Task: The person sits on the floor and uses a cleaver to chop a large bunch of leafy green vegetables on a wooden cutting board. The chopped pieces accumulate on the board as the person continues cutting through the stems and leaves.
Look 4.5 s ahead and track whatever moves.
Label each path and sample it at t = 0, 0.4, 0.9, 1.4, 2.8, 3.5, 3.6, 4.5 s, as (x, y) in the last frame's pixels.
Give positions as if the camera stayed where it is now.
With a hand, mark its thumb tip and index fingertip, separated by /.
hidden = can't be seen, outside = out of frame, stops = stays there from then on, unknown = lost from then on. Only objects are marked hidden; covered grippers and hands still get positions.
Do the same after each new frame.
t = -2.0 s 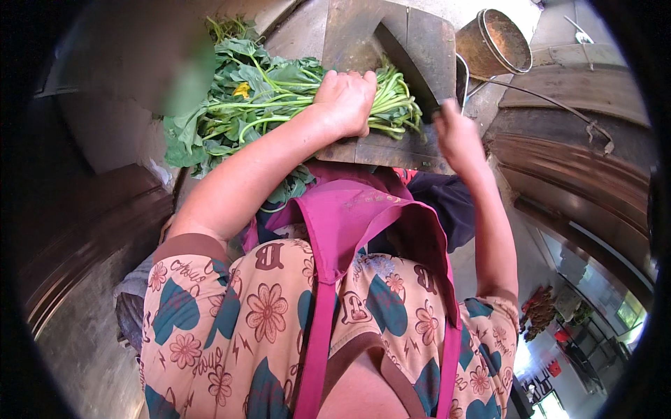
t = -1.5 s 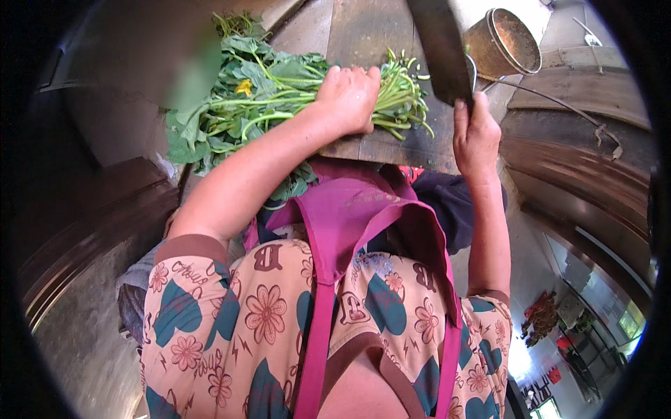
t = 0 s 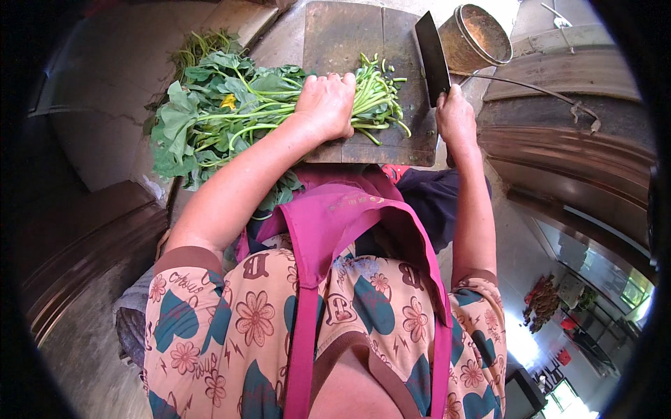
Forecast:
dark metal cleaver: (433, 61) (428, 49) (403, 60) (398, 57) (409, 50) (369, 57) (392, 48) (376, 55)
bunch of leafy green vegetables: (264, 113) (263, 114) (265, 113) (262, 113) (260, 97) (261, 102) stops
right hand: (443, 92)/(451, 96) (439, 84)/(447, 88) (416, 98)/(425, 102) (414, 92)/(424, 97) (427, 92)/(435, 94) (410, 91)/(418, 90) (414, 88)/(425, 90) (411, 93)/(424, 96)

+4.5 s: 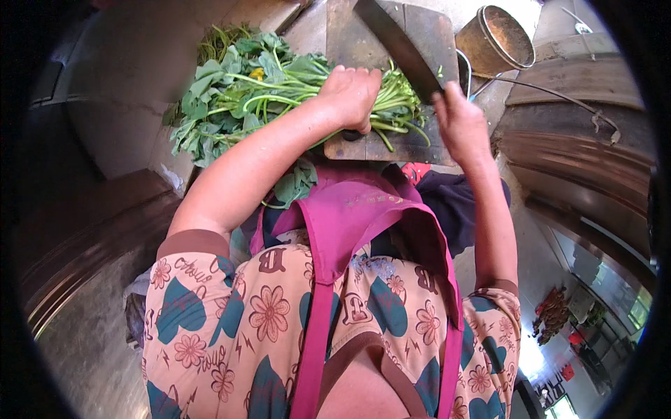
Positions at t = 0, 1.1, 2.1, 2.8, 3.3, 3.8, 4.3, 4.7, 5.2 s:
dark metal cleaver: (402, 52) (441, 43) (481, 63) (454, 66) (436, 56) (410, 58) (459, 50) (458, 51) (432, 48)
bunch of leafy green vegetables: (283, 96) (284, 97) (287, 96) (288, 86) (277, 83) (281, 88) (280, 87) (281, 89) (279, 93)
left hand: (362, 122)/(367, 84) (370, 119)/(380, 77) (377, 106)/(370, 69) (382, 114)/(380, 69) (370, 108)/(366, 67) stops
right hand: (436, 93)/(449, 97) (458, 85)/(467, 89) (461, 116)/(471, 109) (449, 112)/(456, 109) (437, 104)/(445, 106) (432, 98)/(441, 100) (450, 90)/(456, 93) (450, 92)/(457, 94) (440, 89)/(447, 92)

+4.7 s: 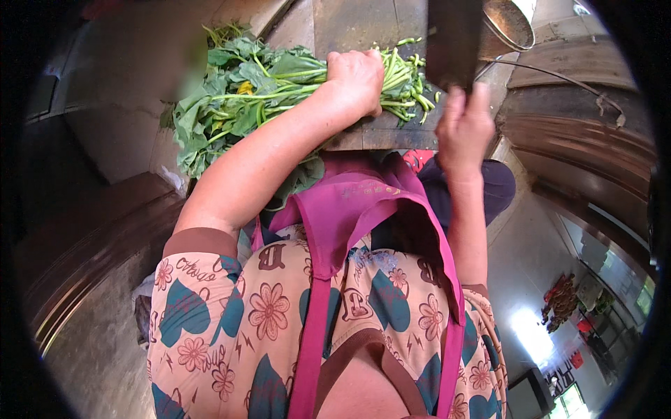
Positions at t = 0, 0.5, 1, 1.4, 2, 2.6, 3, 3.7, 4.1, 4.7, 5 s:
dark metal cleaver: (453, 44) (426, 42) (458, 42) (424, 53) (461, 49) (441, 50) (435, 51) (457, 130) (419, 96) (429, 47) (428, 45)
left hand: (372, 107)/(363, 65) (370, 105)/(360, 64) (373, 105)/(361, 64) (375, 95)/(359, 57) (376, 96)/(361, 59) (377, 95)/(363, 60) (377, 94)/(362, 59) (390, 89)/(370, 51) (394, 84)/(375, 36) (381, 96)/(367, 58) (383, 98)/(370, 58)
right hand: (447, 86)/(455, 88) (437, 84)/(445, 87) (443, 88)/(452, 86) (438, 99)/(447, 101) (448, 99)/(456, 98) (435, 96)/(446, 98) (435, 93)/(446, 95) (453, 169)/(455, 168) (423, 138)/(430, 137) (443, 93)/(452, 96) (440, 80)/(446, 81)

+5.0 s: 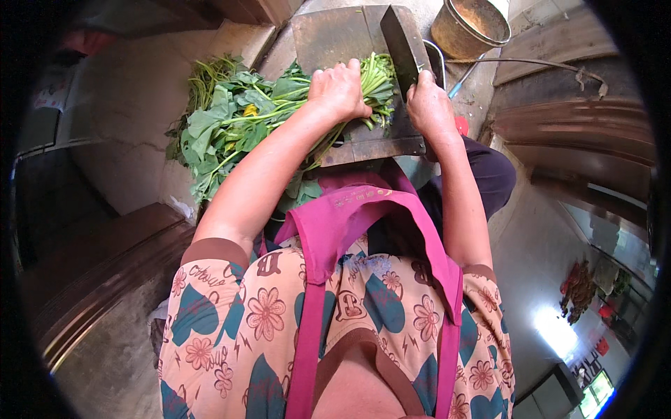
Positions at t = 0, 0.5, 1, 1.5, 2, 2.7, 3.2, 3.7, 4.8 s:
dark metal cleaver: (401, 52) (426, 42) (419, 50) (396, 56) (424, 68) (431, 64) (420, 65) (429, 59) (427, 56)
left hand: (366, 108)/(350, 73) (370, 102)/(356, 66) (368, 108)/(366, 71) (367, 117)/(373, 79) (370, 117)/(371, 81) (371, 118)/(371, 80) (373, 117)/(372, 79) (369, 118)/(373, 77) (362, 117)/(368, 86)
right hand: (416, 84)/(423, 84) (437, 78)/(446, 80) (436, 92)/(446, 94) (423, 92)/(431, 94) (447, 104)/(454, 107) (450, 97)/(458, 100) (440, 100)/(449, 103) stops

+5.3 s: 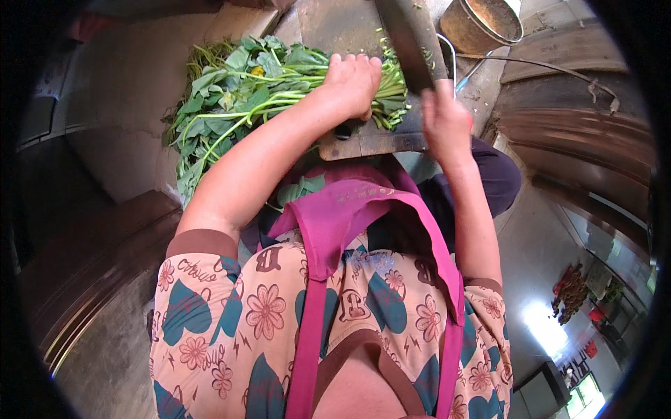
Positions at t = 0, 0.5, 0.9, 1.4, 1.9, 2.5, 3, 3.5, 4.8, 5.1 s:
dark metal cleaver: (407, 46) (423, 44) (438, 47) (386, 49) (457, 52) (413, 44) (445, 37) (372, 41) (424, 40) (394, 41)
left hand: (362, 109)/(366, 73) (362, 106)/(365, 72) (365, 106)/(367, 69) (365, 108)/(364, 71) (370, 105)/(365, 68) (367, 108)/(361, 71) (369, 107)/(363, 69) (365, 106)/(362, 71) (372, 88)/(358, 54) (374, 134)/(380, 55)
right hand: (429, 92)/(439, 93) (438, 86)/(448, 85) (442, 88)/(451, 87) (417, 88)/(426, 87) (454, 102)/(459, 99) (429, 86)/(439, 87) (437, 72)/(448, 75) (402, 80)/(411, 82) (424, 87)/(433, 88) (406, 96)/(417, 92)

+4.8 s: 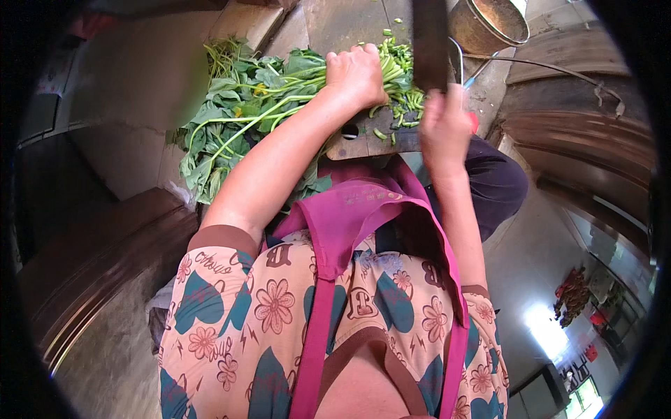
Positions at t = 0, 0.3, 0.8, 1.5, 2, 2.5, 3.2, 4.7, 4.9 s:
dark metal cleaver: (430, 46) (400, 45) (509, 47) (466, 43) (391, 39) (441, 37) (435, 33) (402, 23) (403, 35)
left hand: (378, 91)/(364, 58) (380, 137)/(386, 60) (378, 96)/(364, 51) (374, 94)/(362, 57) (372, 96)/(361, 58) (374, 94)/(362, 58) (372, 98)/(372, 57) (376, 94)/(374, 53) (373, 100)/(374, 57)
right hand: (429, 92)/(438, 93) (412, 100)/(423, 96) (448, 97)/(463, 91) (424, 94)/(439, 90) (408, 88)/(421, 86) (430, 81)/(443, 79) (423, 61)/(439, 62) (415, 52)/(431, 54) (412, 69)/(428, 72)

